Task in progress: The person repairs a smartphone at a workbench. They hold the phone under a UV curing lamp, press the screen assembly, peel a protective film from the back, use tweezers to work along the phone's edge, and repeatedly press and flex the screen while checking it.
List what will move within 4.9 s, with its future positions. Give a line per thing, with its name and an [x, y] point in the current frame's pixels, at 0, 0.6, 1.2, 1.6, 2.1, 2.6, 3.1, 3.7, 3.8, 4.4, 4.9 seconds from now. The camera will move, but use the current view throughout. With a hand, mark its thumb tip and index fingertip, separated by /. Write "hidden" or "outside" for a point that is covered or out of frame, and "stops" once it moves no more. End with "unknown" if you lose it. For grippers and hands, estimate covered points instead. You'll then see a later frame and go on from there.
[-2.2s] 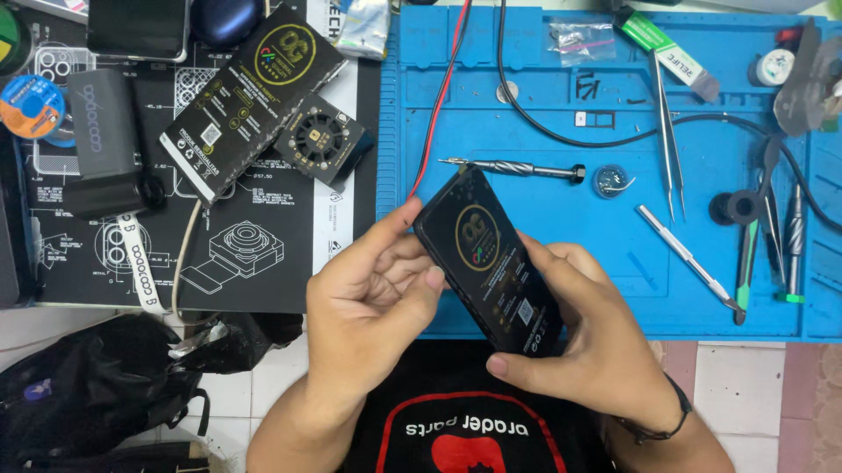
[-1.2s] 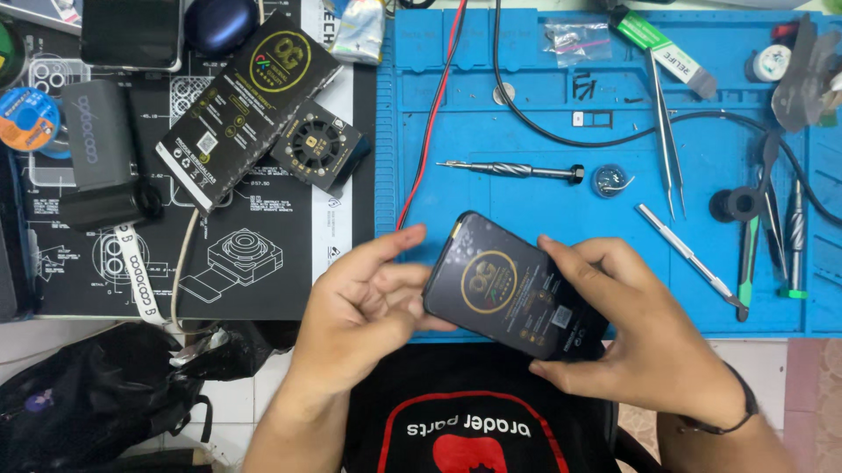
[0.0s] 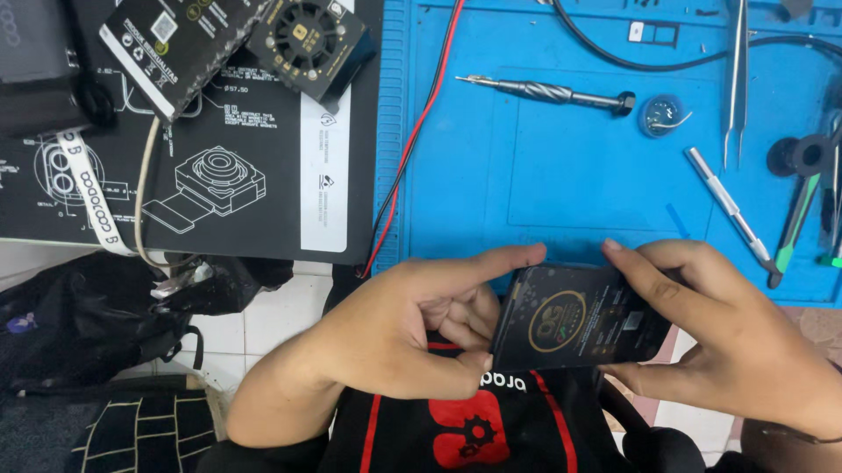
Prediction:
smartphone body with printed screen film: [579, 317] [589, 310] [596, 303] [591, 313] [591, 268] [531, 223] [529, 221] [518, 222] [517, 219] [531, 216] [545, 216]
left hand: [478, 372]/[537, 256] [489, 365]/[546, 241] [509, 348]/[559, 233] [494, 362]/[553, 257] [501, 312]/[508, 184] [544, 301]/[500, 150] [539, 302]/[500, 142] [534, 290]/[478, 133] [532, 293]/[478, 133] [474, 228]/[445, 114] [477, 231]/[473, 186]
right hand: [619, 377]/[610, 254] [629, 374]/[625, 248] [624, 372]/[630, 243] [628, 378]/[633, 256] [605, 375]/[617, 236] [547, 331]/[539, 211] [545, 323]/[535, 205] [533, 314]/[515, 204] [532, 318]/[516, 210] [552, 325]/[544, 196] [569, 321]/[579, 177]

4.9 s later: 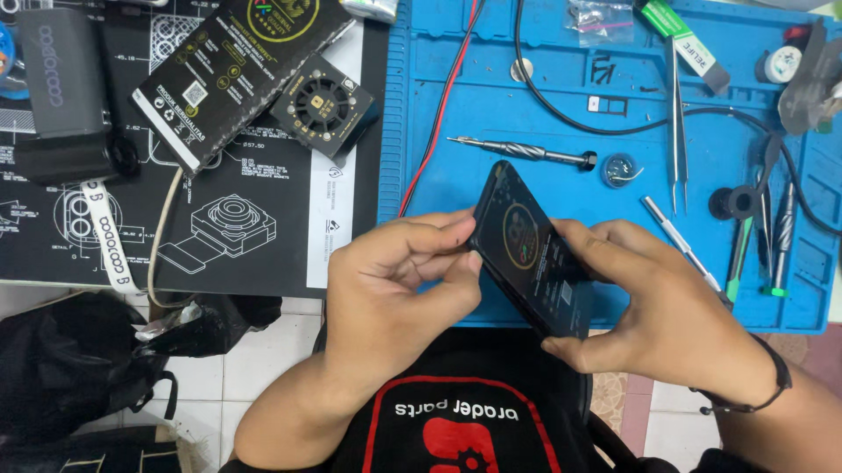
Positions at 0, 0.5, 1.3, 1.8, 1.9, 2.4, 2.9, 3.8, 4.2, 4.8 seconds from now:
smartphone body with printed screen film: [531, 255] [545, 263] [549, 275] [536, 282] [532, 285] [540, 294] [517, 249] [435, 197] [468, 223] [468, 230]
left hand: [474, 268]/[470, 229] [474, 302]/[474, 285] [475, 321]/[480, 307] [467, 321]/[450, 296] [458, 333]/[475, 230] [458, 322]/[499, 227] [523, 333]/[493, 192] [448, 232]/[438, 186] [498, 275]/[470, 159] [500, 284]/[476, 170]
right hand: [557, 351]/[558, 221] [570, 334]/[575, 219] [583, 340]/[576, 224] [579, 339]/[569, 231] [580, 340]/[566, 234] [584, 355]/[569, 241] [532, 351]/[522, 240] [510, 266]/[495, 236] [537, 251]/[526, 212] [526, 273]/[529, 228]

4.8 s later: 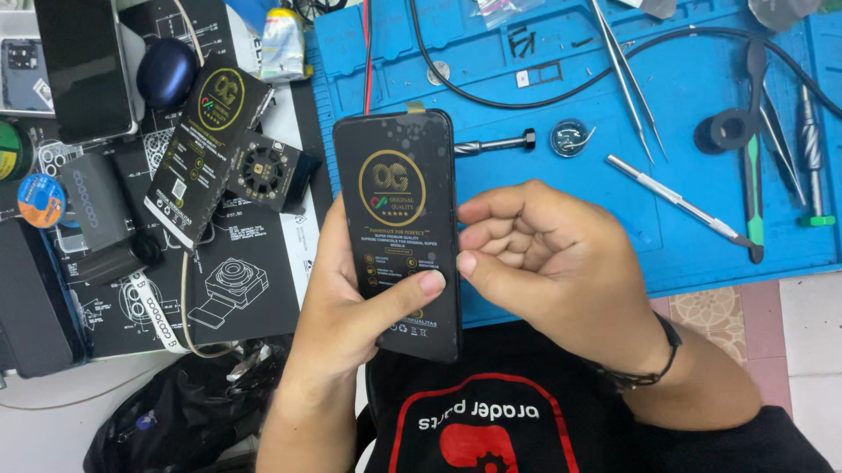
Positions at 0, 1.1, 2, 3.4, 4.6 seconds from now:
smartphone body with printed screen film: [399, 234] [431, 263] [458, 252] [514, 280] [492, 264]
black phone back cover: hidden hidden hidden [511, 285] [462, 271]
left hand: [438, 279]/[398, 175] [451, 322]/[424, 196] [446, 318]/[455, 200] [455, 296]/[477, 265] [481, 323]/[447, 222]
right hand: [470, 261]/[466, 216] [496, 262]/[490, 157] [559, 262]/[537, 225] [580, 301]/[541, 268] [516, 355]/[497, 238]

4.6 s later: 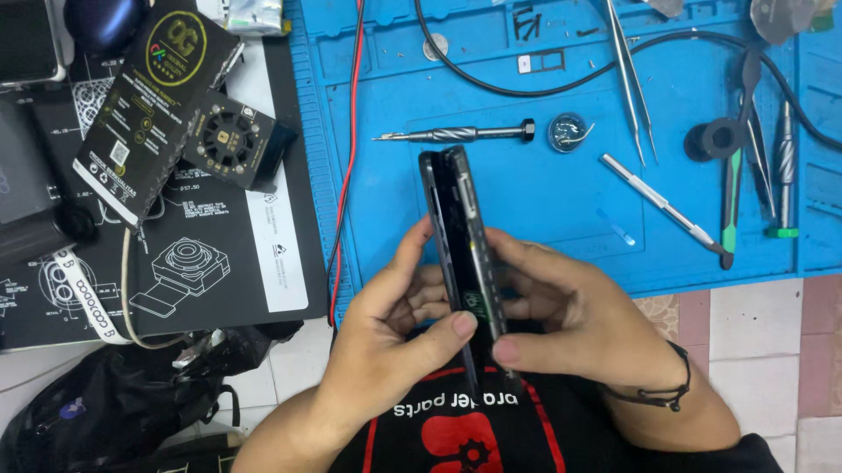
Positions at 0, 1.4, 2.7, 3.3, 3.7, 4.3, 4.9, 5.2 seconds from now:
smartphone body with printed screen film: [480, 263] [561, 253] [543, 258] stops
black phone back cover: [450, 269] [492, 292] [496, 295] stops
left hand: [469, 324]/[436, 217] [509, 435]/[475, 270] [505, 432]/[487, 259] [500, 435]/[488, 260] [503, 441]/[495, 264] stops
right hand: [501, 356]/[485, 236] [584, 305]/[532, 250] [571, 293]/[506, 242] stops

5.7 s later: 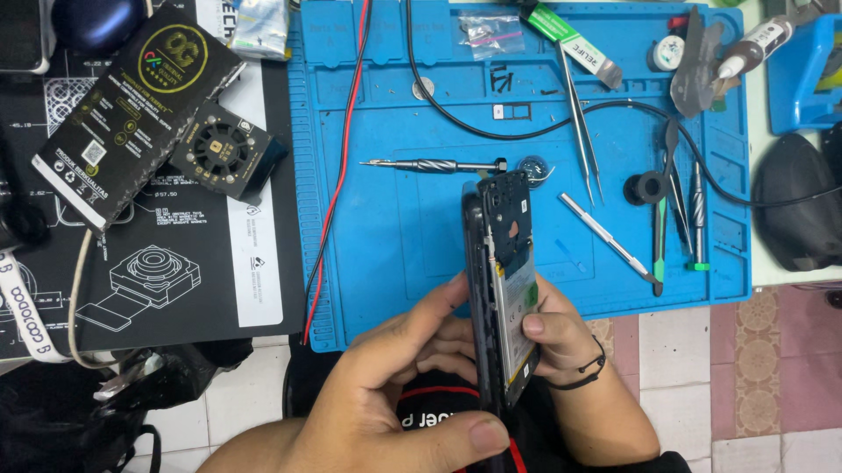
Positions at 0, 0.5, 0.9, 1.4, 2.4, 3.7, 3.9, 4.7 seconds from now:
smartphone body with printed screen film: [509, 285] [512, 285] [512, 286] [510, 285] [507, 286] [518, 298] stops
black phone back cover: [482, 311] [484, 312] [486, 312] [486, 304] [486, 305] [504, 318] [504, 319] [497, 321]
left hand: [491, 438]/[479, 280] [491, 442]/[478, 285] [491, 445]/[480, 284] [497, 440]/[475, 278] [497, 429]/[471, 272] [503, 463]/[485, 293] [510, 464]/[495, 287] [505, 455]/[488, 284]
right hand: [533, 318]/[475, 268] [532, 317]/[476, 269] [532, 317]/[477, 270] [534, 314]/[469, 275] [531, 314]/[462, 277] [536, 329]/[469, 286] stops

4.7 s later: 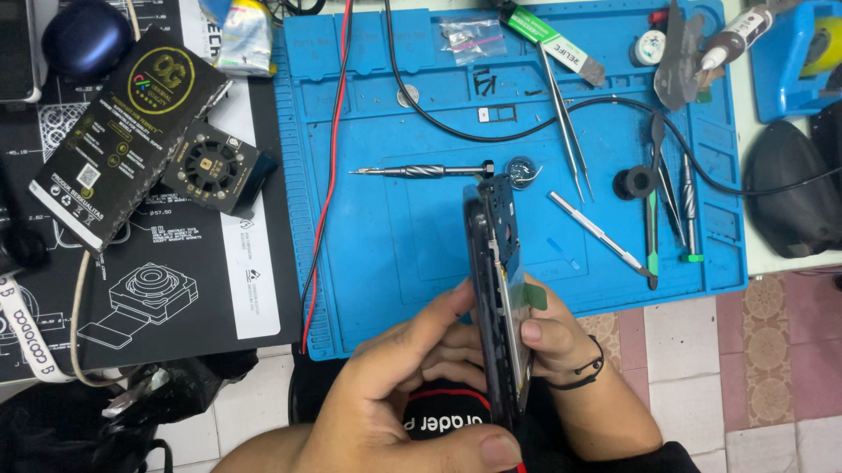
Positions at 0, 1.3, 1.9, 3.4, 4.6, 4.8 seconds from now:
smartphone body with printed screen film: [510, 296] [512, 297] [443, 291] [463, 299] stops
black phone back cover: [489, 318] [492, 319] [362, 316] [423, 291] [473, 158] [473, 157]
silver tweezers: [566, 124] [566, 124] [566, 124] [609, 116] [635, 169] [628, 170]
left hand: [501, 450]/[480, 282] [504, 461]/[480, 282] [364, 391]/[356, 265] [432, 341]/[423, 247] [495, 176]/[472, 127] [496, 173]/[471, 124]
right hand: [531, 324]/[468, 285] [532, 328]/[471, 292] [466, 337]/[459, 288] [583, 130]/[607, 94] [571, 176]/[599, 161] [565, 177]/[593, 163]

